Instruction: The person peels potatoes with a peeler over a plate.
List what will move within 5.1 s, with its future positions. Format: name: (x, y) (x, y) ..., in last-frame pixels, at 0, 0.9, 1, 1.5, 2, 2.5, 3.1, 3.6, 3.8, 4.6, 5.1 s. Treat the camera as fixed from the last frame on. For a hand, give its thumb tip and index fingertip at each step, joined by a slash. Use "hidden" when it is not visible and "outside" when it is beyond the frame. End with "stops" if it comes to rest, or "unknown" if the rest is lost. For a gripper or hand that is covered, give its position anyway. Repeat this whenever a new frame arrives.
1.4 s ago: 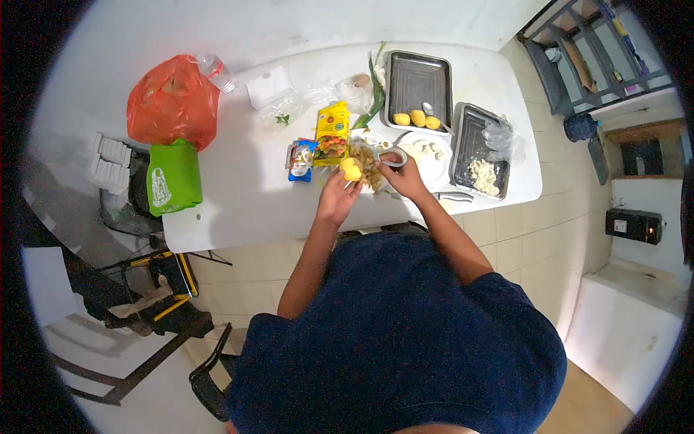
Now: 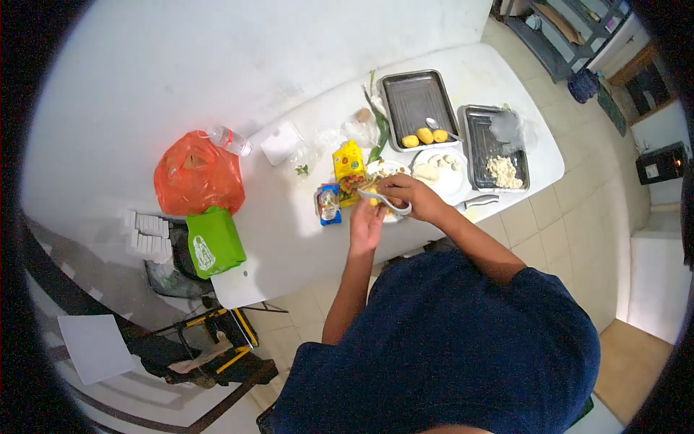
peeled yellow potato: (371, 196) (357, 188) (359, 189) (357, 189) (353, 191) (354, 192) (359, 193) (370, 196) (360, 196) stops
grey-handled peeler: (386, 203) (382, 198) (381, 198) (382, 197) (382, 200) (381, 198) (388, 196) (386, 188) (390, 195) (390, 176) (387, 189)
left hand: (361, 195)/(368, 188) (352, 193)/(355, 185) (356, 194)/(357, 185) (354, 194)/(354, 185) (350, 196)/(350, 188) (352, 196)/(351, 185) (358, 196)/(355, 184) (368, 198)/(366, 186) (360, 199)/(357, 186) stops
right hand: (392, 201)/(380, 190) (390, 203)/(379, 191) (387, 204)/(376, 190) (398, 203)/(379, 190) (397, 208)/(379, 195) (392, 204)/(377, 192) (399, 203)/(383, 192) (394, 194)/(381, 184) (397, 200)/(385, 192) (389, 184)/(388, 176) (389, 196)/(386, 189)

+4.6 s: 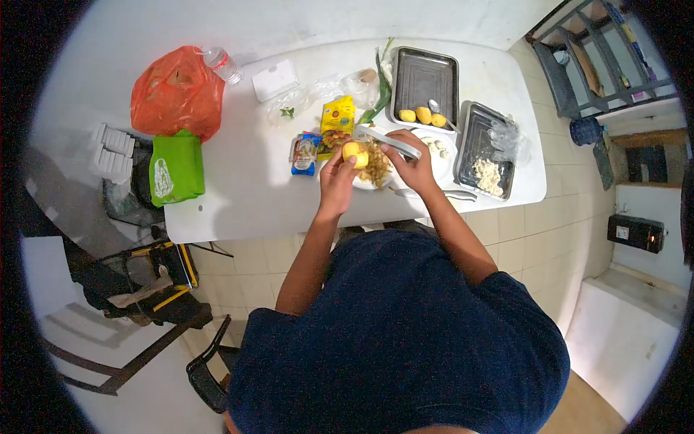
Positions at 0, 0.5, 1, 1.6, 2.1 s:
grey-handled peeler: (388, 141) (381, 154) (375, 166) (378, 164) (378, 158)
right hand: (385, 148)/(386, 141) (380, 161)/(380, 153) (384, 176)/(374, 162) (383, 174)/(375, 161) (379, 165)/(375, 156)

